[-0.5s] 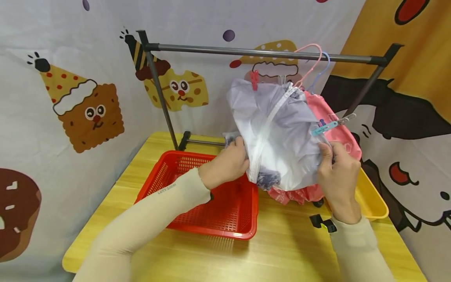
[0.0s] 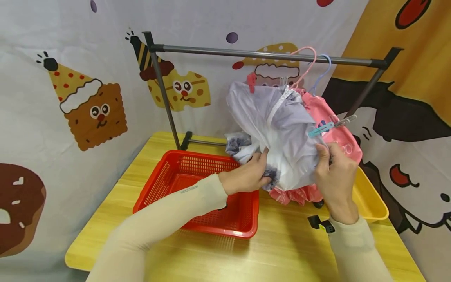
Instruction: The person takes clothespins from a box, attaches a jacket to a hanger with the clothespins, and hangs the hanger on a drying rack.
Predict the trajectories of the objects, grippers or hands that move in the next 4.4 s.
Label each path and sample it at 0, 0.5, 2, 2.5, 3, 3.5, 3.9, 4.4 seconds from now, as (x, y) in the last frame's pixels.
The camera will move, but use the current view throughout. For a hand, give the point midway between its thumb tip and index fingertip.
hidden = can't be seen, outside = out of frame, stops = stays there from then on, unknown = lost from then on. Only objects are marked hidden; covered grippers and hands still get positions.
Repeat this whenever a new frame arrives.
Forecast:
lavender and white jacket with clothespins attached: (278, 135) (276, 135) (275, 139) (274, 139) (272, 141) stops
pink plastic hanger: (295, 84) (290, 87) (300, 90) (299, 92) (297, 93) stops
left hand: (270, 163) (267, 159) (206, 124) (175, 105) (165, 96) (169, 98) (169, 100) (170, 102)
right hand: (322, 149) (316, 149) (324, 156) (323, 158) (322, 160) (322, 159) (319, 160) (317, 159)

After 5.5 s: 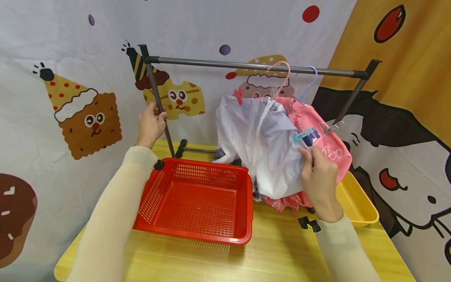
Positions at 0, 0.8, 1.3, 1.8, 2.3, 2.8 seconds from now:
pink plastic hanger: (277, 92) (268, 91) stops
right hand: (305, 152) (298, 142) (298, 143) (302, 147) (307, 151) unknown

